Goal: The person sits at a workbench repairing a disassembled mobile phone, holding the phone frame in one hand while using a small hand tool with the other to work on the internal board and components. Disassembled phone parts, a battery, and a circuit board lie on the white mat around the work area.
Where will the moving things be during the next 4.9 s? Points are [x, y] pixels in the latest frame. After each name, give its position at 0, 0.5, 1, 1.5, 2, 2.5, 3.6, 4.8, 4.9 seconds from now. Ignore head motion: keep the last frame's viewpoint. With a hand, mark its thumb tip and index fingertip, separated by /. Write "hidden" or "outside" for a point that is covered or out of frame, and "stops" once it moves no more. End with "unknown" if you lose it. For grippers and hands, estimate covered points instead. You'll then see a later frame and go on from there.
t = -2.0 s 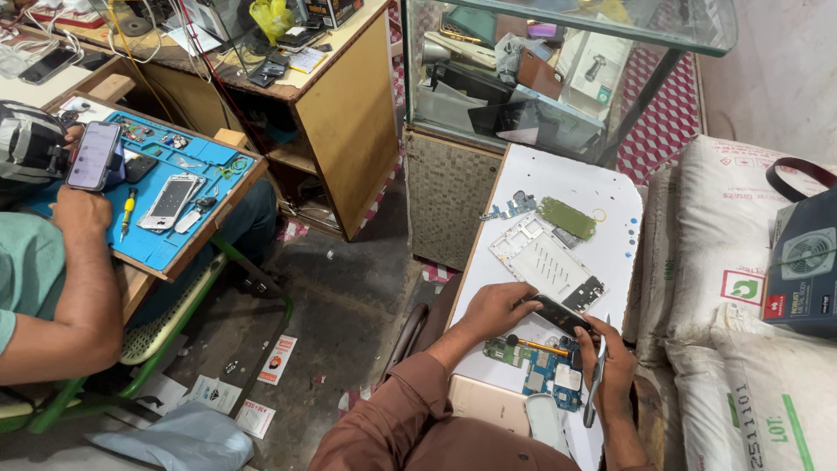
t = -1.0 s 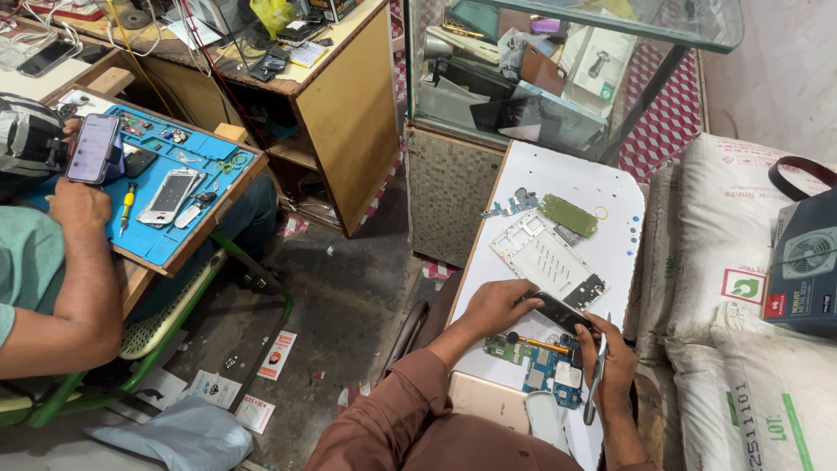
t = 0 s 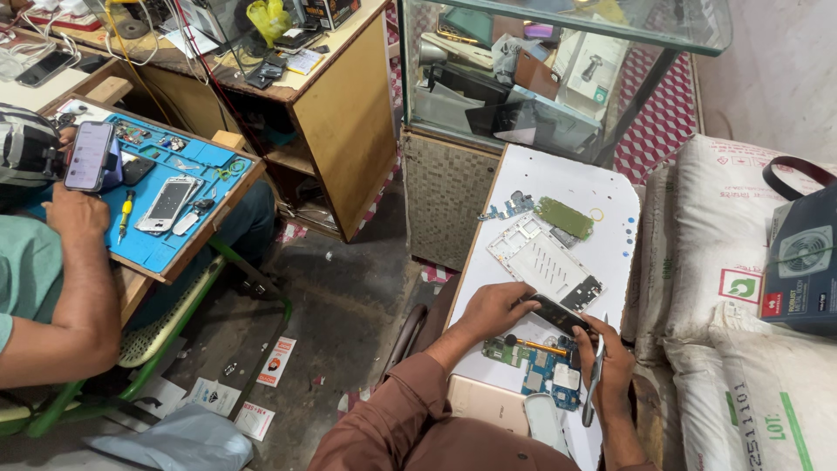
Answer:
black phone frame: [557, 314] [556, 316] [544, 318] [534, 293] [537, 278] [540, 279] [544, 281] stops
black and white toothbrush: [595, 373] [593, 372] [592, 380] [651, 386] [606, 328] [565, 331] [563, 323] [580, 322] [573, 324]
left hand: [538, 306]/[532, 296] [536, 307]/[530, 297] [525, 308]/[519, 297] [513, 284]/[511, 278] [513, 279]/[515, 271] [518, 284]/[526, 267] [524, 288]/[532, 270] stops
right hand: [575, 330]/[581, 316] [573, 330]/[581, 317] [582, 332]/[585, 316] [623, 342]/[609, 329] [588, 334]/[622, 310] [577, 341]/[571, 308] [578, 341]/[561, 314] [580, 332]/[578, 311] [571, 334]/[568, 312]

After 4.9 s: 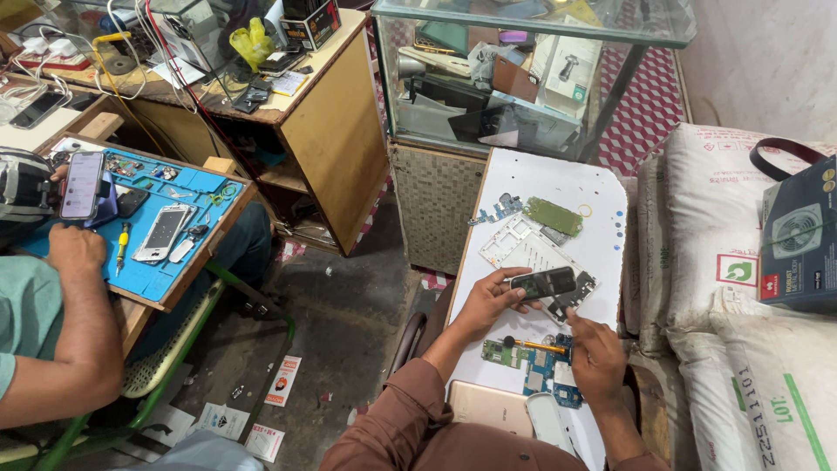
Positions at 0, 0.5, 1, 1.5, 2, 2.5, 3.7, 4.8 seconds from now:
black and white toothbrush: [573, 321] [583, 317] [574, 321] [580, 317] [574, 317] [590, 314] stops
right hand: [573, 331]/[567, 309] [583, 329]/[578, 307] [577, 331]/[569, 309] [584, 331]/[576, 309] [580, 331]/[571, 308] [591, 327]/[592, 305] [584, 326]/[583, 306] [586, 327]/[582, 308]

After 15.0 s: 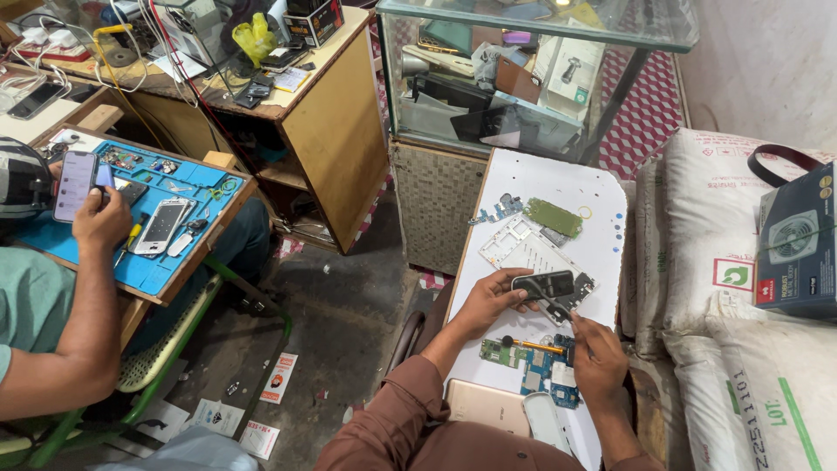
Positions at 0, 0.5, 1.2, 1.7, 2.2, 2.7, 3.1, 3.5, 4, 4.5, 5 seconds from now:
black phone frame: [543, 287] [543, 286] [544, 286] [539, 285] [535, 291] [545, 316] [554, 322] [569, 319] stops
black and white toothbrush: [572, 319] [576, 318] [574, 320] [573, 320] [594, 318] [578, 337] [586, 346] [611, 343] [604, 344] [612, 337] [610, 337]
left hand: [524, 293]/[532, 273] [525, 294]/[532, 273] [525, 294]/[533, 274] [519, 295]/[527, 272] [514, 296]/[524, 278] [528, 317]/[538, 303] [538, 326]/[547, 311] [522, 313]/[529, 284] outside [526, 453]/[550, 448] outside/[557, 444]
right hand: [575, 327]/[574, 313] [579, 327]/[579, 312] [577, 328]/[576, 312] [577, 325]/[578, 310] [593, 328]/[592, 318] [566, 333]/[578, 317] [569, 339]/[580, 327] [582, 332]/[590, 327] [581, 333]/[591, 334] stops

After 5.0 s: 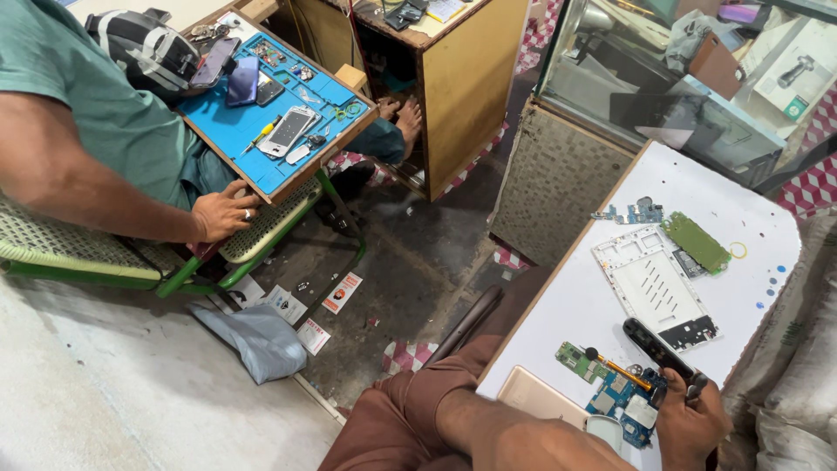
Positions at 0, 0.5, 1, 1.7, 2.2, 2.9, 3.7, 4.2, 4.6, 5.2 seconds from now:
black phone frame: [657, 349] [656, 347] [654, 349] [654, 351] [652, 350] [653, 350] [652, 351] [650, 351] [643, 350] [633, 354]
black and white toothbrush: [696, 387] [694, 384] [690, 386] [688, 389] [687, 389] [688, 388] [688, 388] [683, 387] [675, 390] [663, 394]
left hand: outside [572, 468]/[601, 466] outside outside outside outside outside outside outside outside
right hand: [669, 368]/[675, 376] [667, 365]/[675, 376] [665, 368]/[672, 373] [665, 371]/[676, 375] [663, 370]/[676, 370] [664, 369]/[674, 373] [664, 370]/[674, 372] [660, 369]/[673, 370] [651, 369]/[668, 366] [643, 372]/[661, 371]

